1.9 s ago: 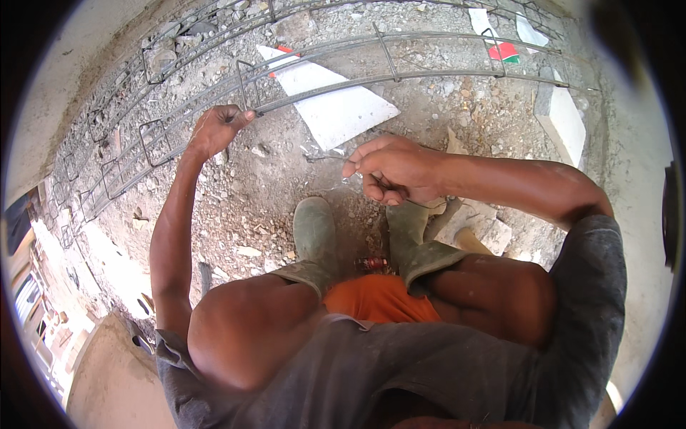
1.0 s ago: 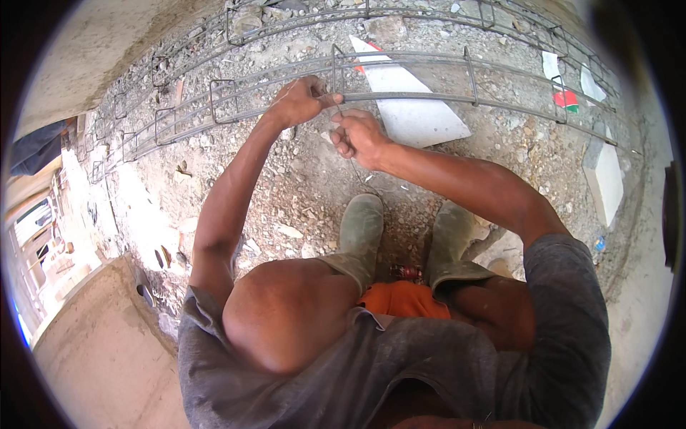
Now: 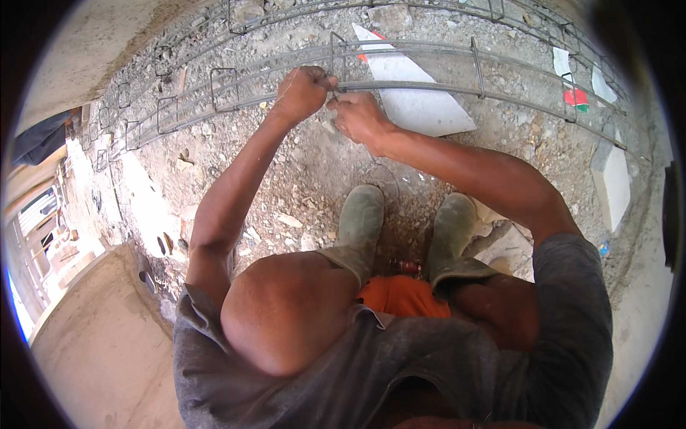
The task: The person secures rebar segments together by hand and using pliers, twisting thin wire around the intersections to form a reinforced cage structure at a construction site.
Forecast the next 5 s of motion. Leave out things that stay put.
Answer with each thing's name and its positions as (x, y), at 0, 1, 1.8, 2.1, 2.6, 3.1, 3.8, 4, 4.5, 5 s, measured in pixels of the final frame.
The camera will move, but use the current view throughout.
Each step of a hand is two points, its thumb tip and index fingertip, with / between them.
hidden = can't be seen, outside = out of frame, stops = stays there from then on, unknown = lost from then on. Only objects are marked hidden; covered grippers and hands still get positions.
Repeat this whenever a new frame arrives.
thin tie wire: (336, 99) (433, 62) (350, 89) (349, 88) (344, 93) (339, 100) (328, 87) (333, 79) (344, 87) (315, 145)
left hand: (336, 82)/(321, 86) (333, 78)/(327, 82) (334, 76)/(324, 81) (334, 77)/(326, 82) (333, 78)/(326, 82) (339, 86)/(335, 81) (336, 93)/(332, 82) (340, 91)/(335, 84) (339, 91)/(334, 85) (326, 94)/(325, 90)
right hand: (335, 106)/(329, 114) (350, 81)/(362, 64) (372, 100)/(373, 96) (373, 100)/(372, 94) (354, 124)/(358, 119) (343, 111)/(349, 120) (332, 84)/(333, 76) (330, 68)/(334, 59) (355, 92)/(360, 91) (322, 99)/(331, 124)

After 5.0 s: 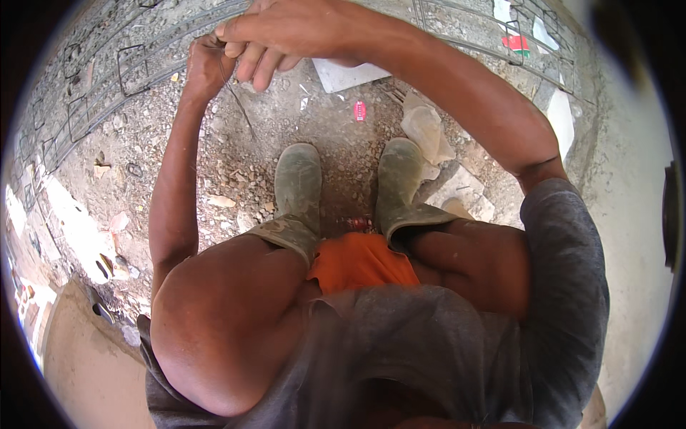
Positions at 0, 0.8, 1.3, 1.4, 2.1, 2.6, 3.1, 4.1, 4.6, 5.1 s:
thin tie wire: (238, 105) (245, 88) (264, 99) (265, 99) (255, 106) (264, 97) (264, 99) (296, 85) (313, 82) (310, 85)
metal pliers: hidden (403, 108) (419, 11) (419, 2) (398, 53) (401, 58) (415, 69) (354, 45) outside outside
translucent plastic scrap: (426, 129) (451, 103) (467, 87) (458, 83) (439, 193) (445, 163) stops
left hand: (246, 48)/(246, 45) (246, 43)/(252, 38) (251, 47)/(251, 41) (252, 47)/(251, 40) (246, 49)/(245, 43) (248, 46)/(249, 40) (247, 49)/(250, 41) (260, 41)/(257, 35) stops
right hand: (246, 44)/(258, 72) (413, 118)/(409, 106) (430, 42)/(412, 2) (430, 41)/(422, 5) (408, 149)/(414, 144) (414, 88)/(423, 76) (447, 88)/(445, 83) (418, 81)/(411, 74) outside outside

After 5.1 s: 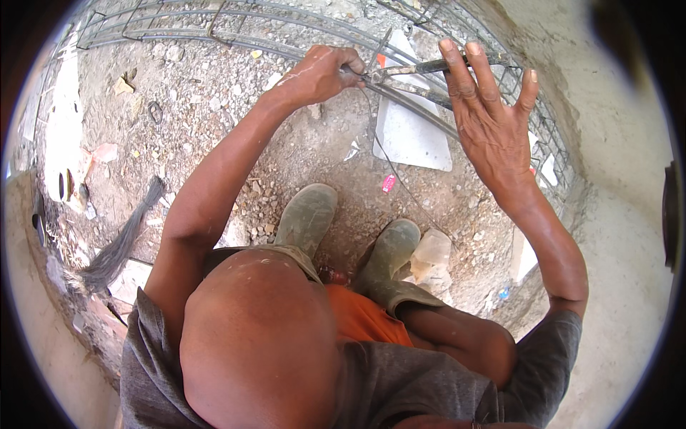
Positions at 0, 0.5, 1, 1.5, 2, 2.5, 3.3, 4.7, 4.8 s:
thin tie wire: (379, 147) (358, 148) hidden hidden hidden hidden hidden hidden hidden
metal pliers: (427, 80) (415, 87) (431, 145) (481, 53) (486, 100) (410, 70) (407, 80) (489, 84) (488, 76)
left hand: (359, 78)/(357, 73) (366, 81)/(367, 56) (415, 101)/(431, 62) (459, 70)/(458, 45) (467, 85)/(467, 67) (473, 68)/(469, 56) (475, 94)/(477, 80) (464, 74)/(466, 58) (465, 74)/(467, 58)
right hand: (468, 99)/(455, 77) (458, 102)/(446, 79) (437, 147)/(440, 154) (492, 43)/(482, 21) (491, 112)/(500, 110) (495, 51)/(479, 27) (494, 121)/(489, 87) (506, 72)/(496, 38) (506, 84)/(501, 59)

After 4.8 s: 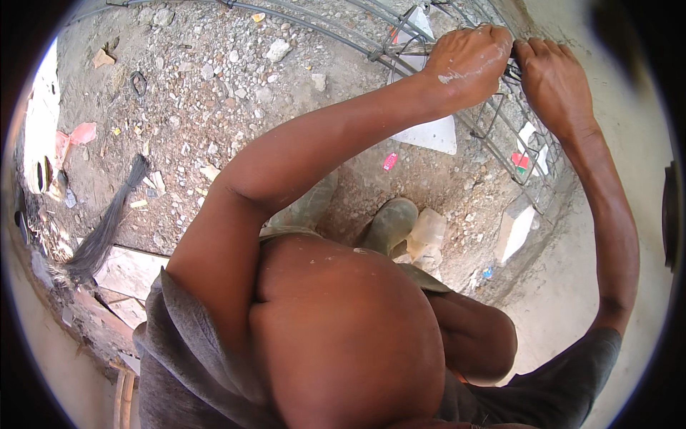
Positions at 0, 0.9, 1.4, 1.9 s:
metal pliers: (510, 71) (504, 76) (497, 95) (500, 65)
left hand: (489, 65)/(493, 49) (484, 60)/(488, 48) (477, 87)/(477, 79) (481, 70)/(480, 67)
right hand: (527, 82)/(525, 58) (526, 73)/(518, 36) (513, 105)/(511, 81) (518, 86)/(519, 56)

